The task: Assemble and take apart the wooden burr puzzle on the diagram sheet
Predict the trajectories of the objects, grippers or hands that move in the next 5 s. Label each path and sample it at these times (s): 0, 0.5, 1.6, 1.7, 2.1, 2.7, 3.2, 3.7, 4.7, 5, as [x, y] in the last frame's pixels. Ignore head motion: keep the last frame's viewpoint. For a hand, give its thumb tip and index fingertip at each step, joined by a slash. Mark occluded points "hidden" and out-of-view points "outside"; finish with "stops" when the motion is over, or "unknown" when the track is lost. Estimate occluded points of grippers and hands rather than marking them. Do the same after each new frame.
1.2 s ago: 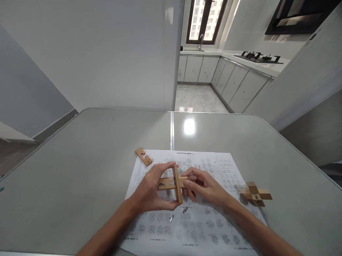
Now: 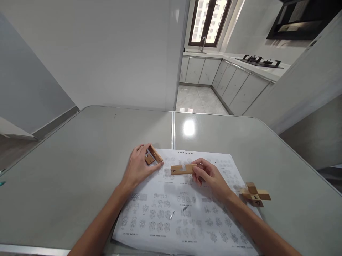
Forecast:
flat wooden slat with notch and black mark: [183, 169] [184, 162] [167, 160] [165, 157] [162, 155] [156, 150] [159, 152] stops
pale notched wooden block with black mark: [255, 195] [255, 195] [255, 195] [255, 195] [255, 195] [251, 193] [186, 165] [172, 173] [171, 175] [170, 176]
pale notched wooden block: [255, 195] [255, 195] [255, 195] [255, 195] [255, 195] [251, 193] [186, 165] [172, 173] [171, 176] [170, 176]
pale notched wooden block: [255, 195] [255, 195] [255, 195] [255, 195] [255, 195] [251, 193] [186, 165] [172, 173] [171, 175] [170, 176]
left hand: [162, 162]/[153, 145] [159, 164]/[153, 144] [168, 173]/[174, 161] [166, 170]/[171, 159] [162, 166]/[164, 155] [162, 167]/[168, 165] [174, 182]/[171, 159] [176, 185]/[172, 163] [177, 188]/[175, 165] [177, 188]/[173, 166]
right hand: [193, 166]/[193, 170] [194, 161]/[191, 162] [185, 176]/[179, 169] [185, 176]/[180, 169] [195, 180]/[187, 173] [260, 194]/[257, 194] [193, 168]/[190, 168] [179, 174]/[175, 171] [178, 177]/[177, 177] [178, 177]/[178, 179]

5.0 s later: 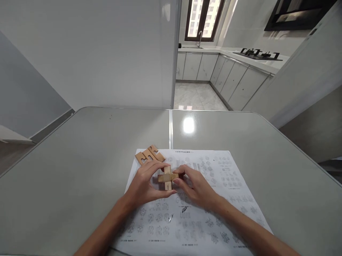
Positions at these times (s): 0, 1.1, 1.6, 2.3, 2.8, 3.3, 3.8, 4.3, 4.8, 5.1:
pale notched wooden block with black mark: [168, 177] [172, 170] [169, 171] [172, 175] [172, 174] [172, 175] [172, 172] [172, 171] [171, 173] [169, 172]
pale notched wooden block: [168, 178] [172, 170] [169, 173] [171, 178] [170, 177] [171, 178] [172, 177] [173, 174] [172, 176] [171, 176]
pale notched wooden block: [168, 177] [172, 170] [168, 171] [170, 176] [170, 175] [171, 176] [173, 175] [173, 173] [172, 174] [168, 176]
left hand: [175, 190]/[170, 168] [172, 183]/[172, 156] [176, 187]/[171, 159] [179, 193]/[174, 167] [179, 190]/[174, 166] [180, 191]/[174, 167] [178, 192]/[170, 158] [175, 185]/[170, 164] [176, 188]/[171, 166] [175, 186]/[167, 166]
right hand: [175, 179]/[175, 180] [178, 171]/[172, 167] [177, 175]/[176, 170] [177, 178]/[184, 183] [177, 174]/[182, 182] [178, 175]/[182, 182] [179, 170]/[182, 180] [179, 171]/[180, 179] [178, 172]/[177, 172] [178, 172]/[175, 172]

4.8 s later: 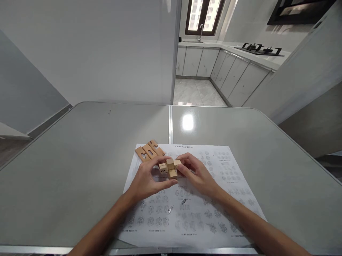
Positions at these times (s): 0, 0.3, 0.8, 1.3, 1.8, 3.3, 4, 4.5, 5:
pale notched wooden block with black mark: [170, 166] [168, 165] [168, 165] [175, 156] [173, 159] [165, 176] [159, 177] [156, 183] [151, 195]
pale notched wooden block: [172, 170] [170, 170] [170, 170] [163, 165] [162, 176] [162, 176] [162, 176] [154, 180] [148, 195]
pale notched wooden block: [171, 168] [168, 169] [167, 170] [159, 159] [156, 162] [137, 177] [138, 172] [134, 169] [134, 169]
left hand: [176, 181]/[170, 160] [174, 179]/[167, 160] [173, 179]/[167, 160] [166, 169]/[162, 154] [162, 172]/[153, 153] [144, 182]/[132, 170] [144, 182]/[133, 164] [151, 195]/[150, 186] [157, 209]/[150, 180]
right hand: [178, 165]/[176, 166] [178, 165]/[174, 166] [177, 165]/[173, 166] [183, 157]/[179, 160] [182, 160]/[180, 163] [165, 190]/[171, 183] [164, 194]/[159, 181] [164, 199]/[153, 188] [163, 203]/[152, 195]

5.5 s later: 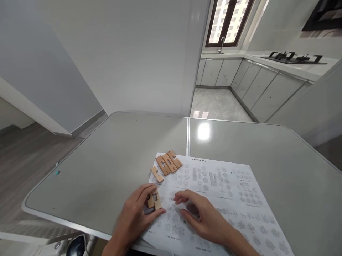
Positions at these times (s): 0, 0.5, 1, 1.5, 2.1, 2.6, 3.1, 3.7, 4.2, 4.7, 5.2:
flat wooden slat with notch and black mark: [175, 159] [175, 159] [175, 159] [175, 159] [175, 159] [175, 159] [172, 158] [174, 159] [177, 163] [184, 165] [189, 169]
pale notched wooden block with black mark: [157, 199] [154, 177] stops
pale notched wooden block: [150, 200] [149, 180] stops
left hand: [162, 208]/[157, 189] [154, 185]/[150, 171] [146, 152]/[142, 149] [152, 142]/[151, 143] [149, 141]/[148, 143] [150, 142]/[149, 144] [150, 147]/[150, 148] [151, 148]/[151, 149] [156, 154]/[156, 153] [162, 161]/[159, 157] [162, 158]/[161, 154]
right hand: [184, 212]/[175, 201] [182, 204]/[173, 200] [189, 162]/[185, 161] [188, 163]/[184, 164] [187, 162]/[183, 164] [182, 166]/[176, 159] [180, 170]/[174, 160] [179, 171]/[173, 162] [180, 170]/[177, 166] [188, 174]/[182, 165] [197, 179]/[190, 170]

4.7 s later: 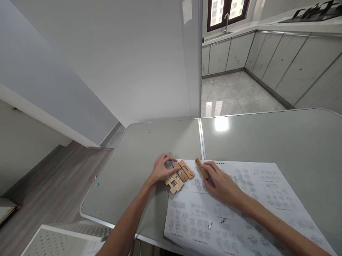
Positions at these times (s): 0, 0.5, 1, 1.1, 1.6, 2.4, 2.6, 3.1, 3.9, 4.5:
flat wooden slat with center slot: [186, 169] [186, 169] [188, 168] [189, 168] [205, 164] [208, 190] [211, 192] [212, 191] [215, 199] [215, 199]
flat wooden slat with notch and black mark: [202, 169] [207, 172] [215, 179] [215, 180] [221, 186] [221, 204] [224, 205] [222, 205] [211, 196] [211, 196]
left hand: [180, 167]/[177, 163] [180, 164]/[178, 159] [188, 168]/[183, 162] [190, 168]/[183, 163] [202, 164]/[202, 168] [207, 199]/[209, 187] [208, 200]/[211, 188] [208, 203]/[211, 186] [211, 209]/[215, 194] [211, 210]/[216, 197]
right hand: [207, 178]/[200, 170] [217, 183]/[208, 175] [224, 186]/[220, 184] [224, 185]/[221, 185] [229, 192]/[225, 194] [228, 213]/[222, 217] [229, 213]/[223, 217] [226, 208]/[224, 220] [217, 206]/[215, 216] [216, 209]/[213, 217]

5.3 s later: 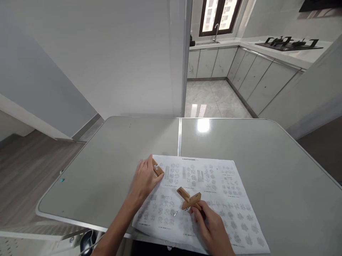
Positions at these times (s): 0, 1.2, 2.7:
flat wooden slat with side notch: [158, 169] [186, 202] [243, 169]
flat wooden slat with center slot: [191, 201] [185, 207] [243, 169]
flat wooden slat with notch and black mark: [189, 199] [187, 203] [243, 169]
left hand: [162, 173]/[155, 155] [182, 218]/[195, 200] [139, 198]/[136, 190]
right hand: [195, 210]/[190, 211] [193, 209]/[187, 204] [255, 216]/[252, 209]

